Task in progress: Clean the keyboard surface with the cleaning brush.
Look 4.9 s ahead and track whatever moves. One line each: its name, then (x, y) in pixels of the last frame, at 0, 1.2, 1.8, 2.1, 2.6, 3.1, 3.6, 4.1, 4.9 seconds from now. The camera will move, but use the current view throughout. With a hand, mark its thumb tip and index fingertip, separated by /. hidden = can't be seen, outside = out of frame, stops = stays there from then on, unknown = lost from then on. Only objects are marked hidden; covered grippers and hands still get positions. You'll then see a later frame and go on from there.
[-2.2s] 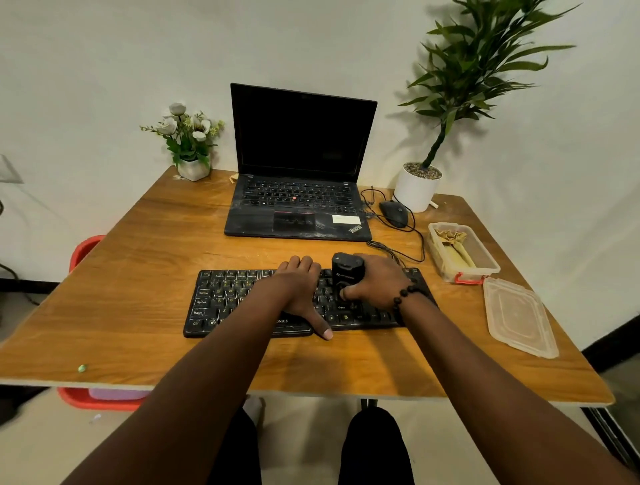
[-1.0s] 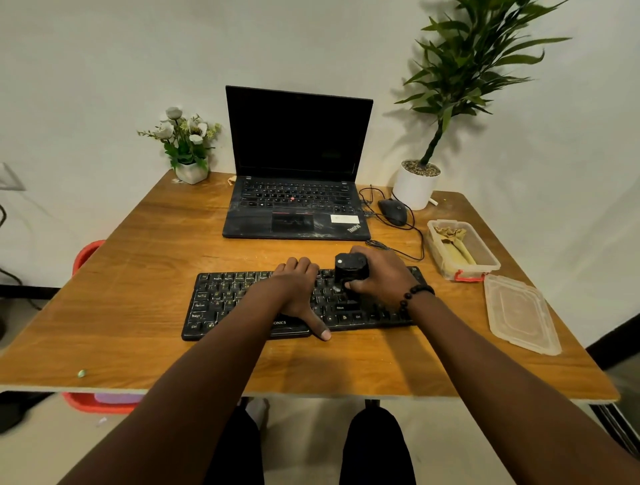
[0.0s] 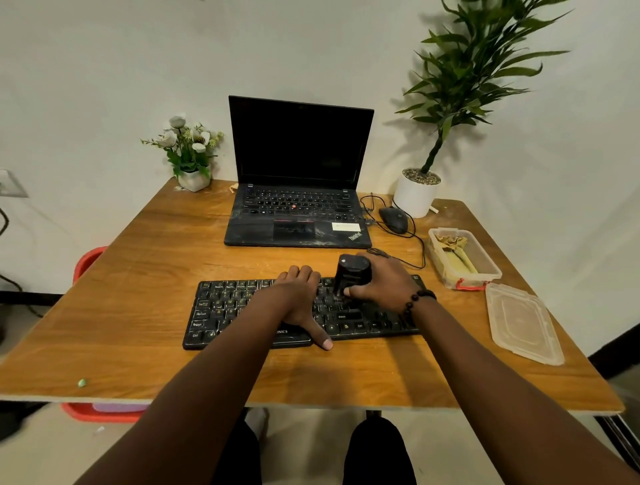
black cleaning brush: (351, 274) (352, 267) (344, 262) (334, 267) (333, 266) (328, 270) (321, 268) (319, 263) (316, 265)
left hand: (328, 345)/(319, 275) (328, 347)/(319, 276) (326, 346)/(319, 273) (304, 347)/(299, 278) (306, 347)/(299, 277) (306, 347)/(299, 277) (306, 346)/(299, 275) (307, 347)/(300, 275) (297, 350)/(291, 265)
right hand: (346, 290)/(348, 265) (352, 284)/(351, 263) (342, 280)/(342, 259) (334, 284)/(333, 265) (333, 281)/(332, 261) (331, 282)/(328, 262) (321, 282)/(319, 259) (316, 281)/(315, 257) (314, 279)/(314, 256)

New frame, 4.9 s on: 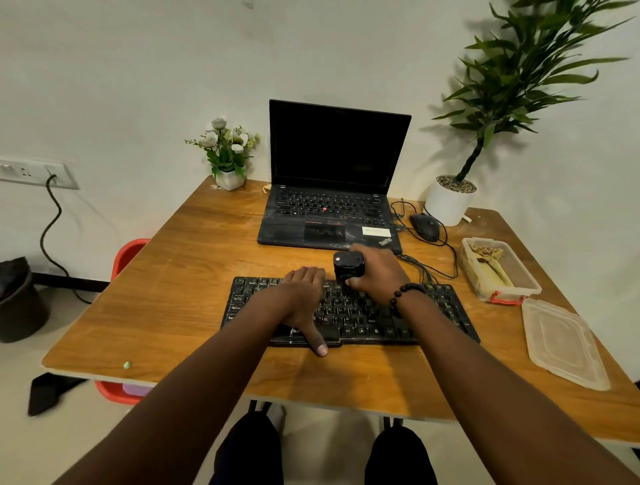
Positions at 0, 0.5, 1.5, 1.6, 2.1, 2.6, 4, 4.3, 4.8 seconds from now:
black cleaning brush: (348, 268) (347, 268) (349, 261) (345, 266) (345, 272) (357, 271) (359, 279) (362, 284) (355, 283)
left hand: (326, 351)/(323, 267) (314, 349)/(311, 274) stops
right hand: (346, 282)/(346, 259) (347, 282)/(345, 257) (352, 273)/(351, 253) (347, 280)/(346, 257) (343, 287)/(344, 262) (351, 290)/(351, 263) (352, 298)/(353, 271) (354, 303)/(356, 275) (349, 303)/(348, 275)

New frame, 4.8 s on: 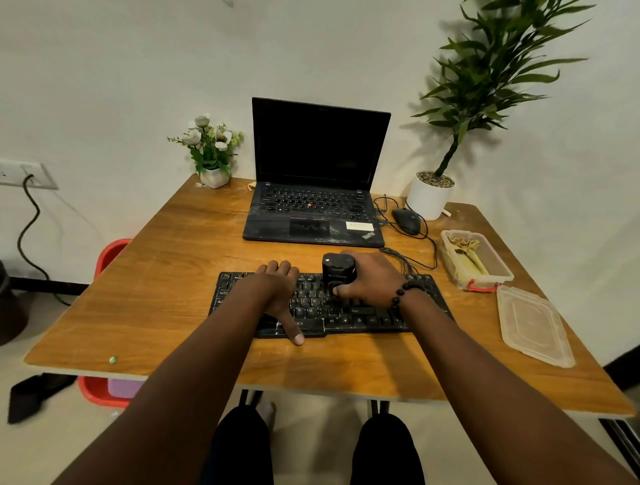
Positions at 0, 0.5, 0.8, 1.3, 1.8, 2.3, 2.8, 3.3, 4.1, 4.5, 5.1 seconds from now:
black cleaning brush: (338, 274) (340, 280) (341, 285) (339, 291) (337, 297) (339, 302) (331, 289) (329, 284) stops
right hand: (332, 293)/(331, 267) (333, 300)/(333, 272) (333, 303)/(333, 277) (331, 310)/(332, 283) (329, 310)/(330, 284) (329, 318)/(331, 289) (323, 306)/(326, 280) (319, 301)/(324, 275) (320, 293)/(320, 270) (318, 292)/(318, 269) (323, 294)/(324, 275)

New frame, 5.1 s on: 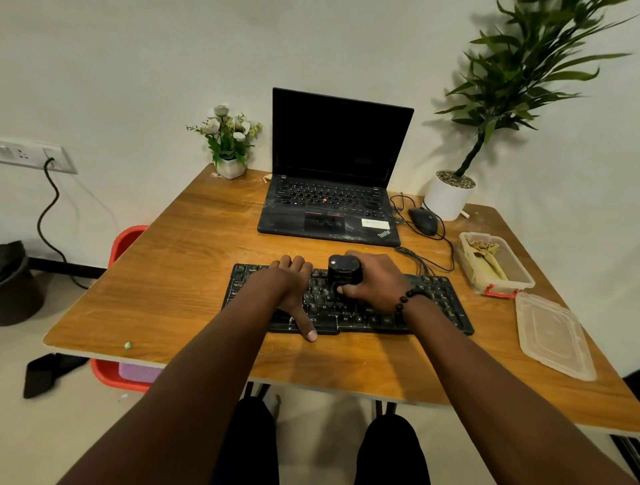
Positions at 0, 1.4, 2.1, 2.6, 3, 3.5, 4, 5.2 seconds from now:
black cleaning brush: (344, 276) (341, 259) (334, 267) (327, 262) (326, 253) (319, 258) (315, 253) (328, 254)
left hand: (310, 337)/(310, 264) (309, 336)/(311, 262) (282, 337)/(292, 263) stops
right hand: (338, 290)/(340, 271) (334, 274)/(337, 251) (328, 281)/(330, 260) (321, 276)/(325, 259) (320, 269)/(324, 250) (320, 272)/(321, 253) (315, 268)/(315, 248) (324, 266)/(327, 246)

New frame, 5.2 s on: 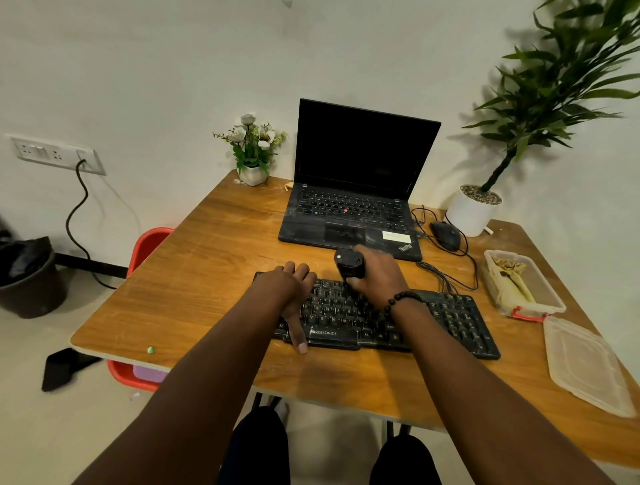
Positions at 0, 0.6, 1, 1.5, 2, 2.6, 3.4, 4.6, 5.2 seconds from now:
black cleaning brush: (350, 267) (347, 276) (339, 289) (350, 282) (349, 295) (350, 302) (370, 323) (364, 337) (358, 323)
left hand: (301, 350)/(311, 273) (300, 349)/(311, 272) (300, 349)/(311, 273) (301, 350)/(312, 272) (301, 351)/(311, 274) (300, 349)/(311, 273) (312, 362)/(316, 282) (299, 363)/(304, 280) (288, 360)/(305, 276)
right hand: (346, 280)/(350, 259) (337, 294)/(342, 274) (333, 307)/(335, 283) (340, 300)/(343, 273) (344, 314)/(344, 291) (341, 318)/(342, 291) (356, 332)/(365, 308) (351, 342)/(377, 319) (340, 327)/(359, 314)

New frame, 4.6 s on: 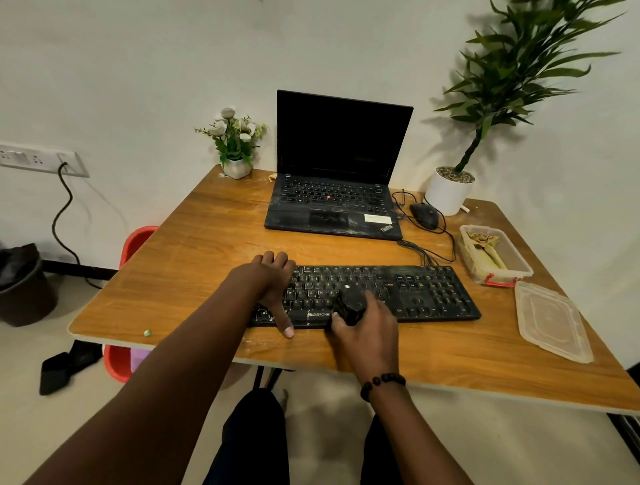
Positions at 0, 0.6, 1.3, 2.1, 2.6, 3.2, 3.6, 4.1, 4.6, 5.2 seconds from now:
black cleaning brush: (348, 307) (341, 294) (297, 303) (359, 268) (337, 279) (326, 277) (324, 271) (334, 269) (325, 273) (326, 269)
left hand: (289, 336)/(291, 262) (279, 334)/(292, 258) (260, 333)/(269, 264) (289, 331)/(290, 261) (281, 335)/(288, 263) stops
right hand: (336, 312)/(359, 290) (324, 298)/(342, 286) (282, 316)/(294, 297) (348, 280)/(360, 261) (328, 296)/(331, 268) (322, 293)/(321, 268) (320, 287)/(320, 264) (332, 284)/(332, 262) (320, 288)/(320, 266) (322, 284)/(321, 262)

